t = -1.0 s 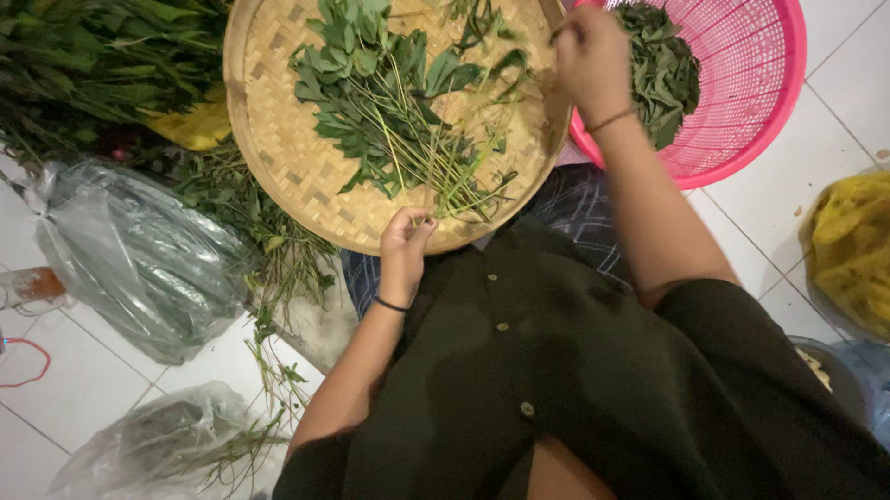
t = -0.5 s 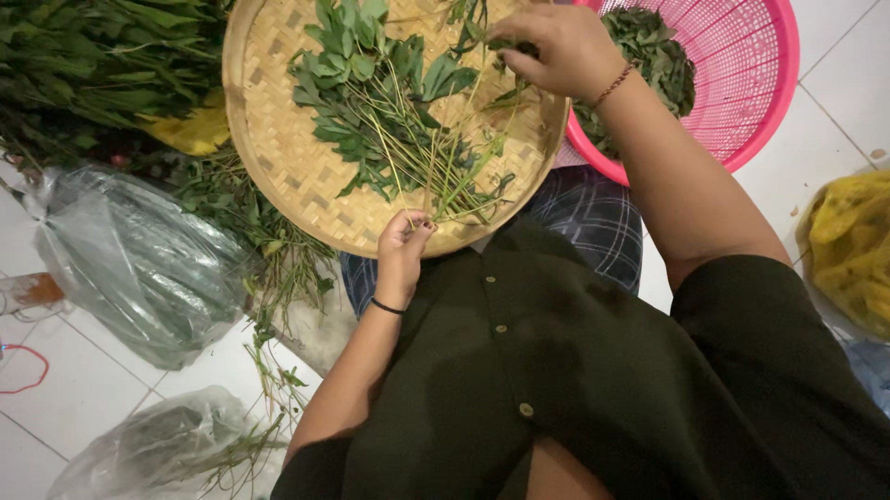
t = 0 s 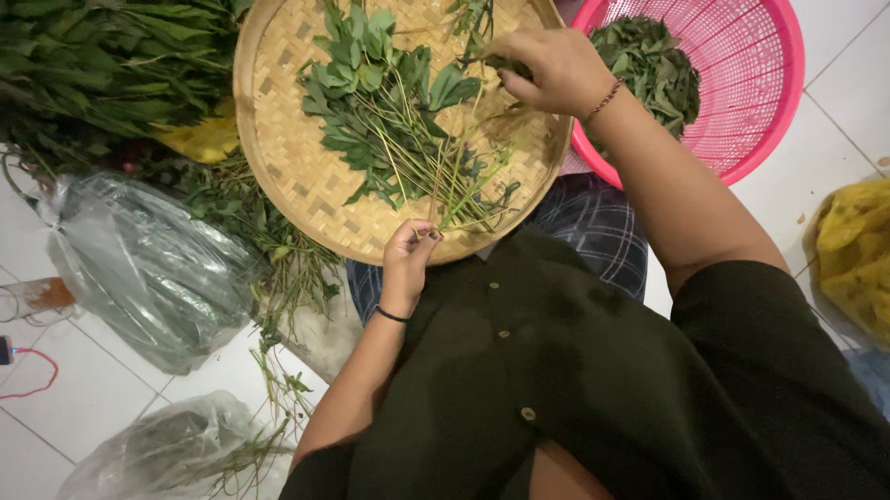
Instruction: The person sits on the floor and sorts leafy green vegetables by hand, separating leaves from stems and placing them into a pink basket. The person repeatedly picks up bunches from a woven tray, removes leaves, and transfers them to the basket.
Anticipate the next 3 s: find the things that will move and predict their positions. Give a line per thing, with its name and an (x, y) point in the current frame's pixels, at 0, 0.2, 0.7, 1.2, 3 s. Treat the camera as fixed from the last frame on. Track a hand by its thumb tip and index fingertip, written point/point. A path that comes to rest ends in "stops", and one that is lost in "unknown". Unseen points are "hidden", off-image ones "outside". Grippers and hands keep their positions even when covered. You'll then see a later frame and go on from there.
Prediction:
bunch of thin green stems: (455, 178) (452, 177) (453, 180) (448, 186) (259, 281)
small handful of green leaves: (510, 69) (503, 78) (511, 72) (598, 39) hidden
left hand: (435, 236)/(434, 230) (435, 236)/(432, 231) (434, 234)/(432, 228) (417, 237)/(416, 228) (287, 293)/(271, 293)
right hand: (506, 76)/(499, 62) (504, 76)/(498, 67) (505, 65)/(506, 56) (592, 30)/(584, 23) unknown

